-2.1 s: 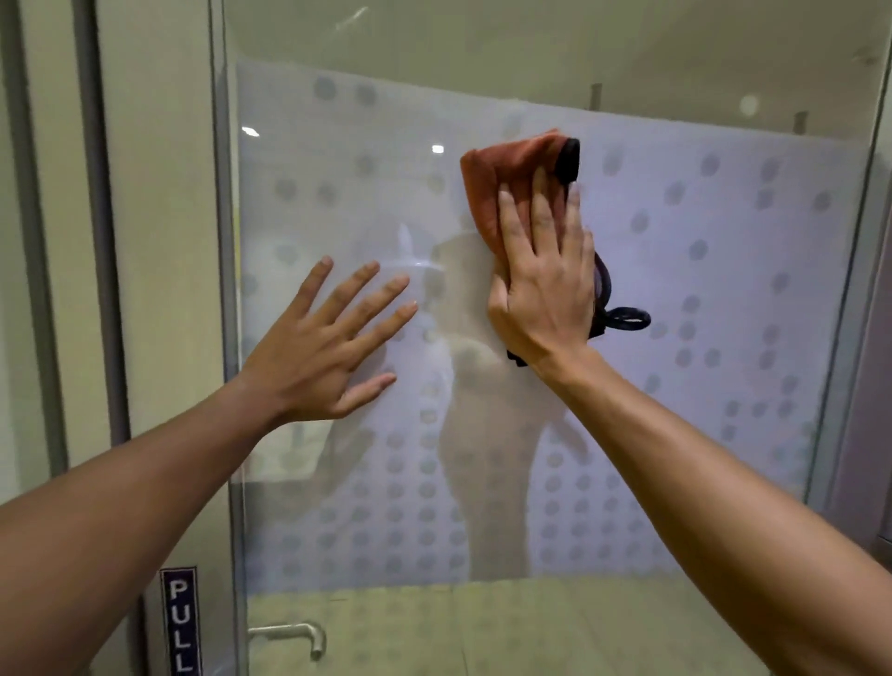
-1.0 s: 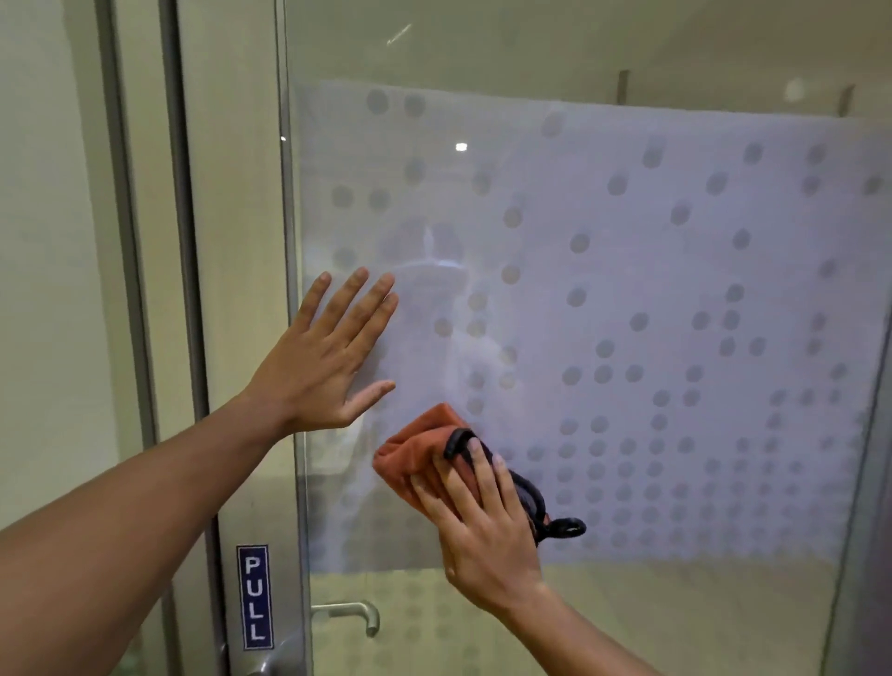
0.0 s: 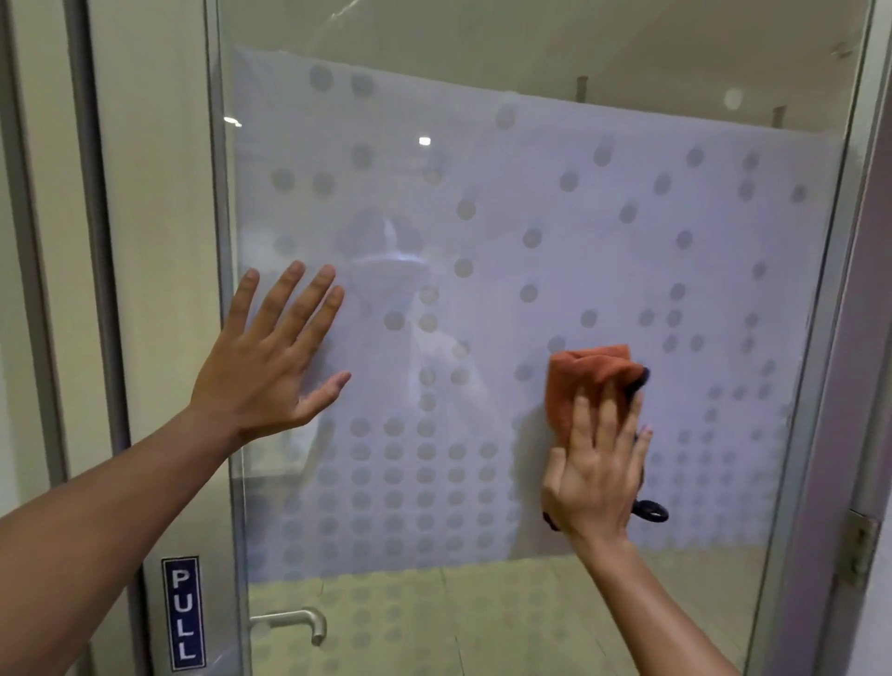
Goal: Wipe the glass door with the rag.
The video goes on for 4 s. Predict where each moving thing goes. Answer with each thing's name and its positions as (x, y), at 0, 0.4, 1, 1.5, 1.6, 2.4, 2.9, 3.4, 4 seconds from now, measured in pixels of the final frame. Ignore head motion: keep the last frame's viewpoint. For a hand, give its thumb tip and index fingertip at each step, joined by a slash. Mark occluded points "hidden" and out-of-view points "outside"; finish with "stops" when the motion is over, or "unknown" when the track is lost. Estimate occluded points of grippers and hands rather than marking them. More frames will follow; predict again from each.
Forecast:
orange rag with black trim: (591, 397) (724, 400) (732, 402) (663, 249) (635, 222) (396, 322) (374, 499) (405, 594) (503, 586)
left hand: (343, 369)/(332, 281) (343, 368)/(335, 282) (342, 368)/(341, 291) (343, 371)/(337, 288) (343, 371)/(337, 288) (325, 382)/(317, 305) (305, 376)/(315, 309) (303, 378)/(312, 310) (325, 440)/(328, 359)
right hand: (567, 452)/(590, 388) (683, 425)/(726, 395) (716, 403)/(755, 392) (623, 273)/(663, 227) (600, 262)/(636, 205) (415, 369)/(372, 321) (386, 540)/(346, 501) (412, 642)/(377, 610) (533, 634)/(489, 606)

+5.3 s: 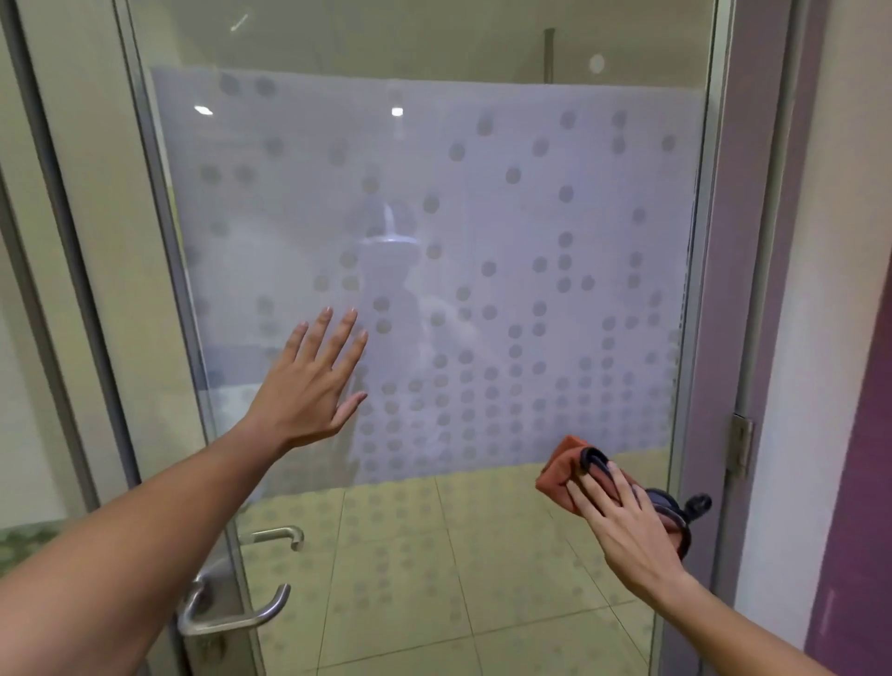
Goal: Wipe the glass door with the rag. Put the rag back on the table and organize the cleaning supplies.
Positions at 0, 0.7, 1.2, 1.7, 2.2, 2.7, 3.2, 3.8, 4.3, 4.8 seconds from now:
orange rag with black trim: (599, 488) (534, 654) outside outside outside outside hidden hidden hidden hidden
left hand: (363, 391)/(354, 334) (364, 529)/(346, 475) outside/(338, 667) outside outside outside unknown
right hand: (634, 554)/(585, 498) (551, 649)/(526, 607) outside/(452, 672) outside outside outside unknown

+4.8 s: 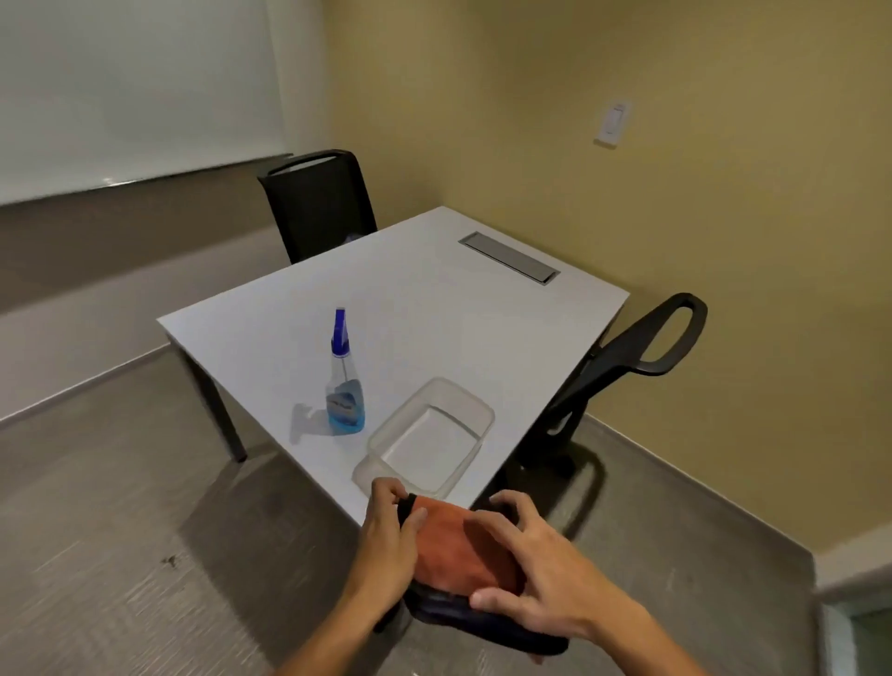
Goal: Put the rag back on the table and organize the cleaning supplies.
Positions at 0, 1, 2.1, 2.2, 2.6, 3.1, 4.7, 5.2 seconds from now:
orange rag with black trim: (463, 565) (446, 382) (444, 388) (445, 387) (458, 390) (456, 402) (435, 391) (435, 391)
left hand: (419, 505)/(408, 494) (427, 383)/(432, 365) (443, 375)/(442, 376) (444, 374)/(443, 375) (450, 372)/(446, 373) (452, 390)/(446, 381) (397, 424)/(404, 401) unknown
right hand: (468, 597)/(465, 512) (466, 414)/(445, 380) (460, 403)/(453, 394) (459, 405)/(454, 394) (424, 451)/(445, 432) (430, 447)/(455, 423) (401, 414)/(421, 385) (334, 378)/(359, 352)

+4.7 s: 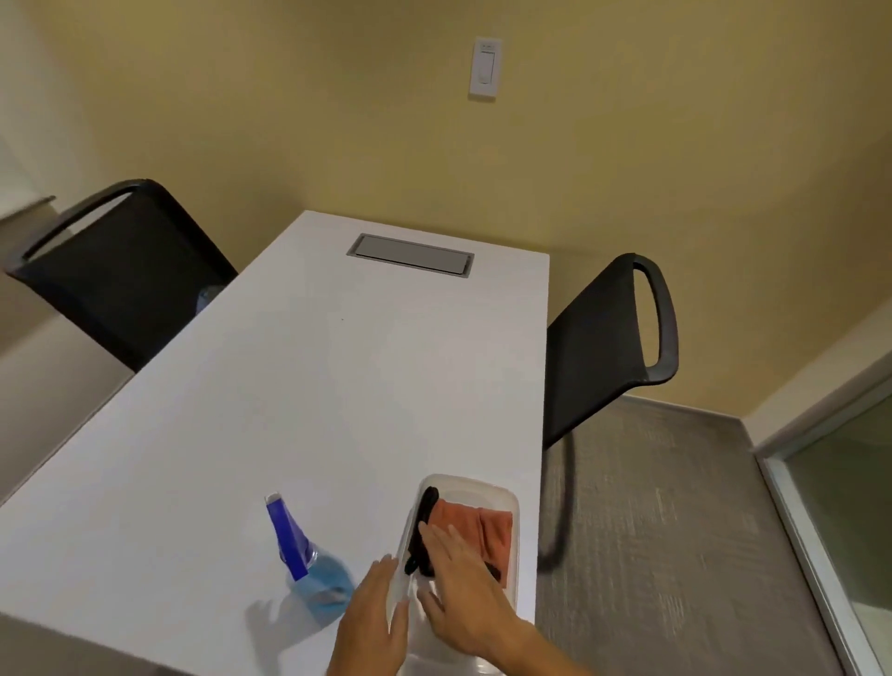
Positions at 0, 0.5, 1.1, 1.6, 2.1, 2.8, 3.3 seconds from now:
blue spray bottle: (311, 569) (311, 569) (322, 547) (446, 523) (450, 599) stops
right hand: (420, 581)/(422, 519) (306, 600)/(320, 522) (309, 557)/(320, 524) (446, 553)/(442, 529) (437, 632)/(439, 591) (440, 626)/(453, 563) outside/(548, 640)

